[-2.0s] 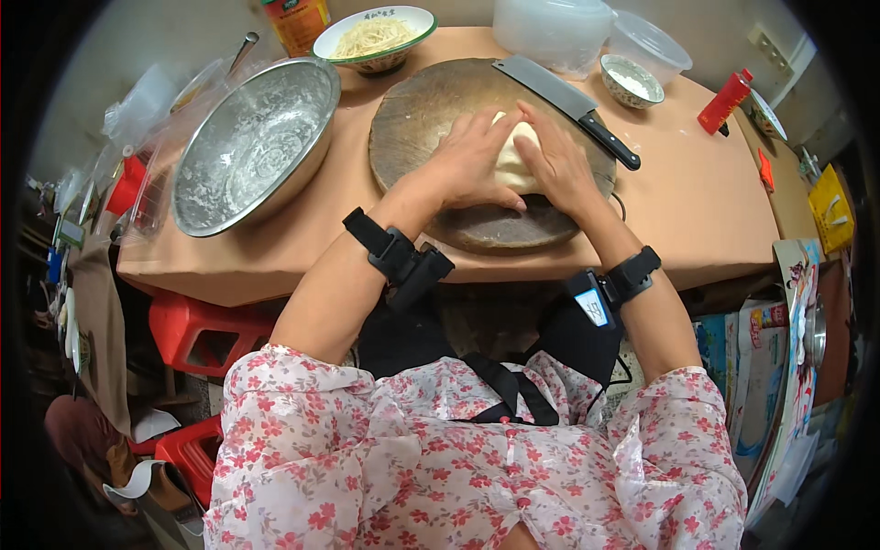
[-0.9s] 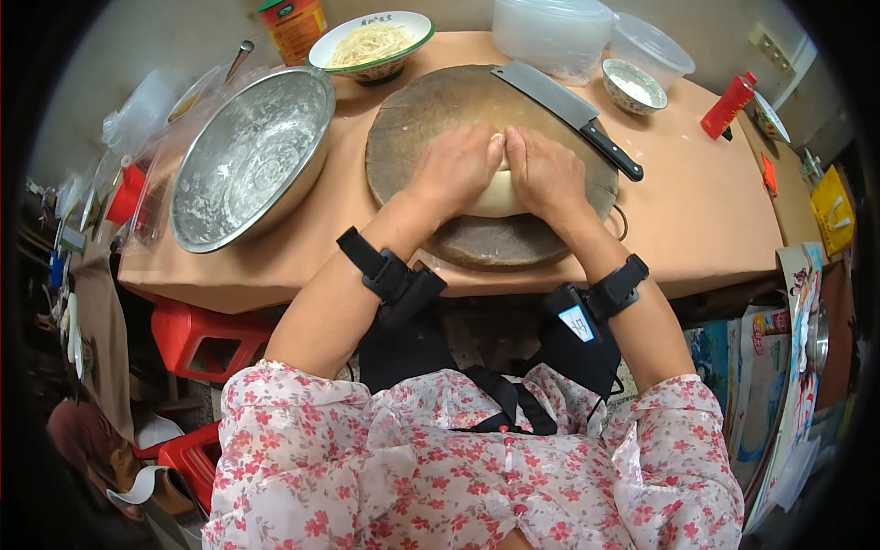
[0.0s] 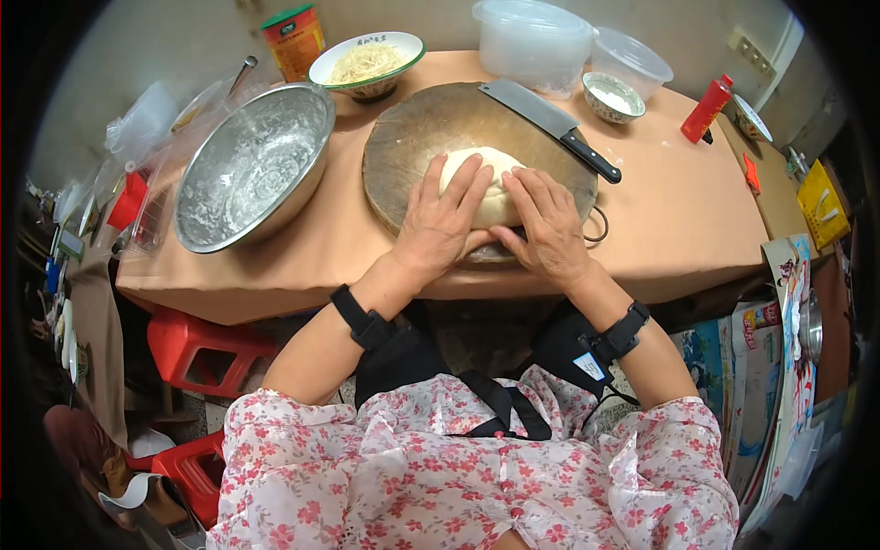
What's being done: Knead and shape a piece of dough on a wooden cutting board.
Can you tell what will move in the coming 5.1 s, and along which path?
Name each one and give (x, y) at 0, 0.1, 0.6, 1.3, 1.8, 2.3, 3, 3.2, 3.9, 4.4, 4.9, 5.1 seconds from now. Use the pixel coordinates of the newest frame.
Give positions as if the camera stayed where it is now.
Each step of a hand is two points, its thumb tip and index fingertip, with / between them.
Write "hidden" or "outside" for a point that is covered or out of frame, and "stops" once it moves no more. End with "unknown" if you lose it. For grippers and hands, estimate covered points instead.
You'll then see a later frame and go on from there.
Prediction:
pale ball of dough: (484, 186) (482, 181) (485, 153) (490, 180) (481, 167) (480, 157) (486, 205) (485, 181) (491, 188) (495, 198) (492, 179) (488, 185)
left hand: (488, 231)/(490, 168) (490, 219)/(490, 160) (500, 128)/(479, 129) (493, 174)/(480, 145) (481, 156)/(480, 132) (482, 130)/(477, 129) (493, 243)/(487, 174) (505, 208)/(481, 151) (495, 230)/(480, 154) (511, 199)/(498, 157) (496, 146)/(485, 145) (497, 201)/(475, 153)
right hand: (496, 227)/(510, 173) (497, 216)/(508, 168) (500, 126)/(508, 139) (502, 169)/(503, 148) (491, 143)/(492, 135) (493, 127)/(496, 135) (493, 212)/(501, 173) (490, 165)/(499, 156) (511, 180)/(532, 157) (513, 171)/(506, 156) (522, 137)/(510, 154) (525, 167)/(520, 162)

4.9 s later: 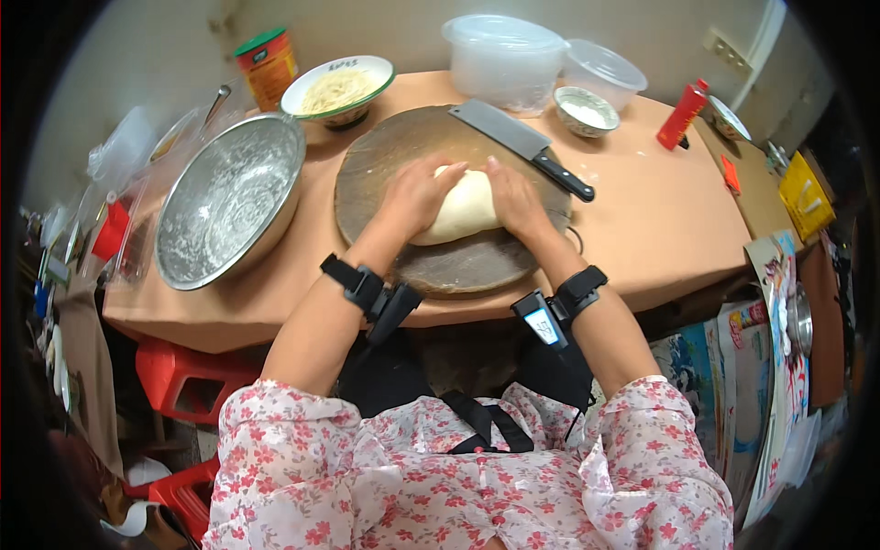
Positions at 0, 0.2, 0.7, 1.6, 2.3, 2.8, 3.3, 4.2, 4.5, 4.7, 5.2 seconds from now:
pale ball of dough: (463, 205) (458, 212) (459, 235) (461, 226) (460, 186) (464, 222) (452, 223) (461, 209) (456, 214) (459, 202) (461, 212)
left hand: (464, 173)/(455, 171) (467, 228)/(444, 181) (472, 269)/(484, 208) (477, 272)/(474, 205) (486, 207)/(453, 168) (485, 233)/(457, 187) (461, 261)/(453, 189) (468, 255)/(465, 183) (463, 267)/(469, 198) (464, 232)/(460, 170) (477, 216)/(449, 178)
right hand: (491, 161)/(482, 177) (494, 191)/(490, 185) (485, 207)/(471, 195) (483, 243)/(485, 198) (470, 145)/(470, 167) (493, 197)/(487, 189) (448, 233)/(462, 184) (465, 229)/(472, 178) (456, 255)/(471, 191) (452, 220)/(470, 169) (458, 189)/(480, 191)

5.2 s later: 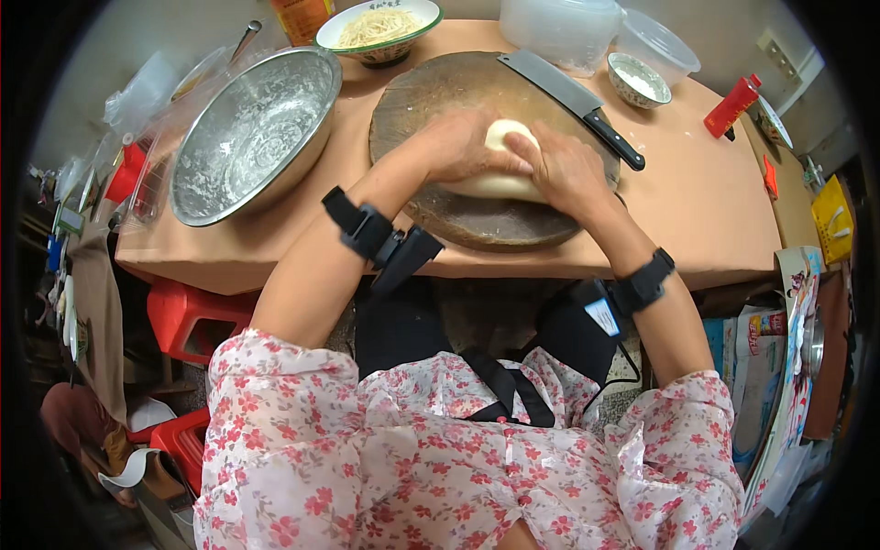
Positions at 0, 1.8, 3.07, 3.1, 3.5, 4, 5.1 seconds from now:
pale ball of dough: (506, 159) (503, 184) (501, 182) (501, 180) (508, 149) (508, 181) (515, 151)
left hand: (525, 165)/(495, 122) (501, 229)/(501, 146) (509, 238)/(525, 163) (511, 236)/(524, 159) (521, 185)/(510, 107) (503, 236)/(519, 158) (502, 193)/(505, 117)
right hand: (508, 134)/(527, 140) (527, 143)/(525, 145) (530, 171)/(540, 139) (527, 172)/(539, 138) (526, 120)/(534, 112) (515, 222)/(548, 157) (531, 182)/(556, 134)

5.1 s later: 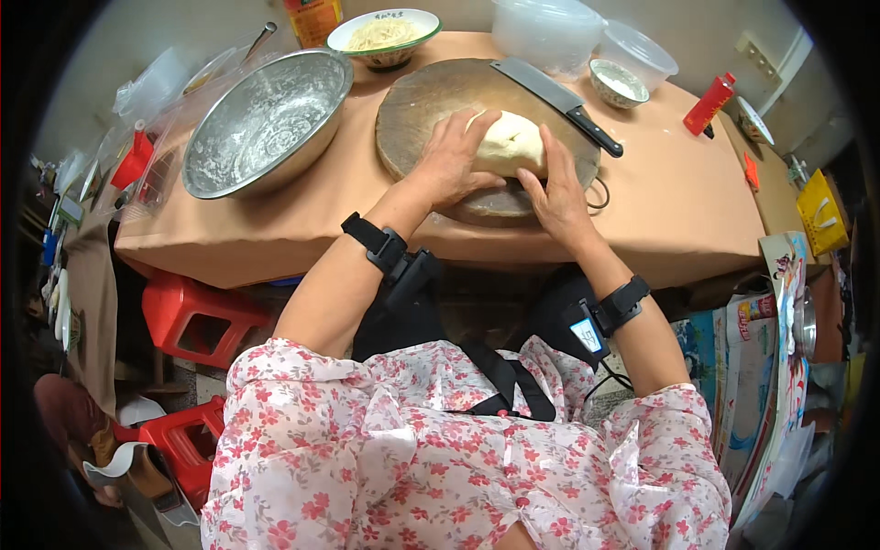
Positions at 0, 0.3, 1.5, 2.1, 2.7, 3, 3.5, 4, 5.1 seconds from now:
pale ball of dough: (506, 144) (509, 147) (507, 147) (501, 147) (490, 134) (495, 153) (491, 151) (489, 142) (499, 150)
left hand: (495, 182)/(497, 114) (495, 184)/(497, 117) (495, 185)/(497, 117) (497, 150)/(493, 110) (494, 114)/(490, 92) (482, 190)/(488, 116) (499, 149)/(495, 118) (492, 122)/(483, 107) (505, 109)/(487, 114)
right hand: (521, 171)/(542, 128) (527, 185)/(548, 137) (529, 183)/(544, 132) (516, 149)/(523, 121) (512, 114)/(512, 108) (504, 188)/(522, 122) (512, 140)/(513, 125) (511, 119)/(510, 110) (520, 102)/(507, 121)

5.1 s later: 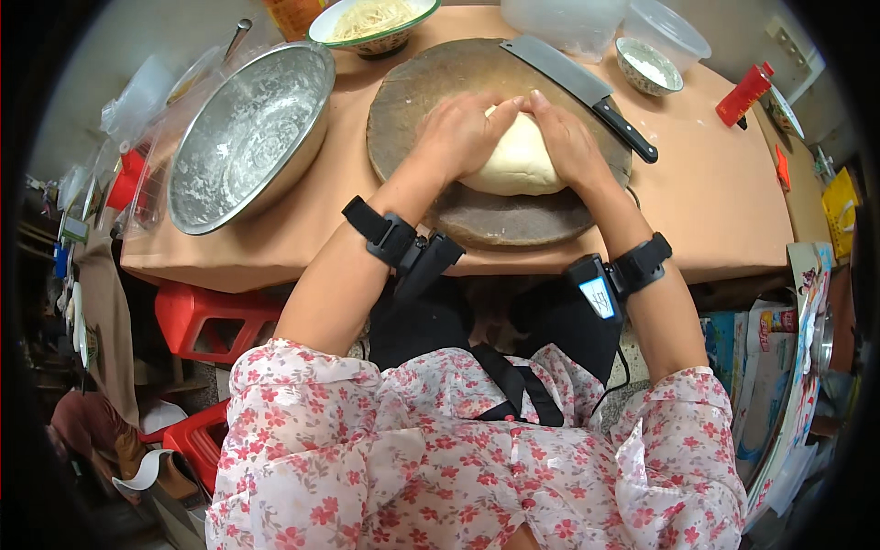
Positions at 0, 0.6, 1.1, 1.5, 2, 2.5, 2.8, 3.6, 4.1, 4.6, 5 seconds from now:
pale ball of dough: (513, 151) (505, 181) (506, 159) (514, 149) (503, 179) (509, 127) (512, 145) (505, 182) (508, 132) (501, 181) (509, 151)
left hand: (519, 105)/(497, 107) (503, 219)/(518, 151) (520, 175)/(502, 117) (520, 170)/(502, 104) (507, 219)/(505, 147) (521, 103)/(501, 81) (514, 131)/(510, 104) (504, 213)/(507, 150) (496, 88)/(483, 90) (509, 194)/(491, 136) (519, 133)/(496, 110)
right hand: (536, 95)/(522, 113) (503, 219)/(528, 153) (504, 161)/(525, 125) (524, 113)/(531, 124) (506, 215)/(520, 147) (522, 91)/(529, 101) (531, 143)/(538, 112) (509, 211)/(525, 149) (519, 85)/(539, 110) (536, 175)/(540, 141) (539, 99)/(519, 109)

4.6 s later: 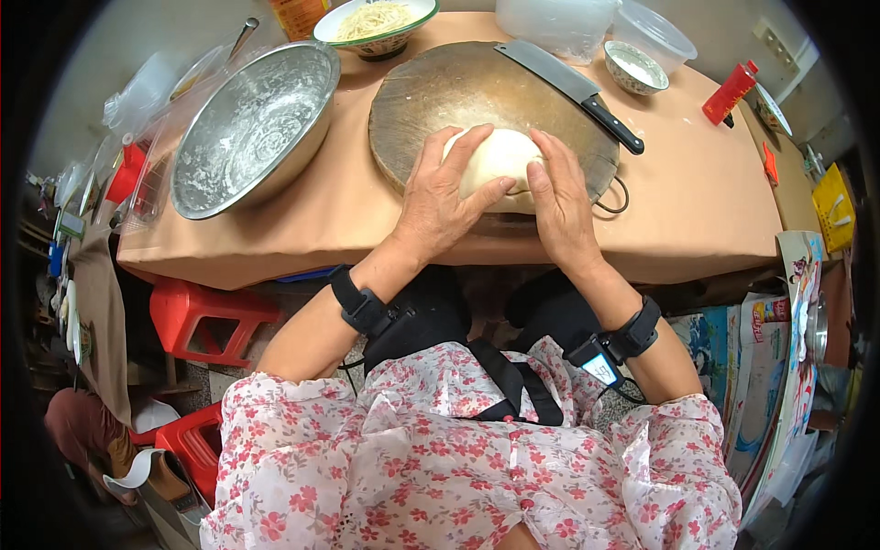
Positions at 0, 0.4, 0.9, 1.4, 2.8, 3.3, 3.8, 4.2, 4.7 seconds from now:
pale ball of dough: (498, 169) (505, 143) (506, 176) (501, 130) (470, 149) (502, 139) (498, 145) (536, 93) (509, 151)
left hand: (506, 181)/(488, 127) (514, 125)/(492, 106) (507, 224)/(505, 140) (528, 147)/(501, 103) (475, 189)/(449, 114) (491, 172)/(498, 93) (503, 185)/(493, 102) (537, 150)/(542, 59) (510, 198)/(508, 116)
right hand: (531, 163)/(534, 133) (533, 94)/(514, 105) (527, 169)/(547, 137) (525, 93)/(514, 112) (479, 168)/(510, 118) (517, 138)/(543, 87) (498, 143)/(526, 110) (550, 98)/(568, 59) (516, 153)/(536, 111)

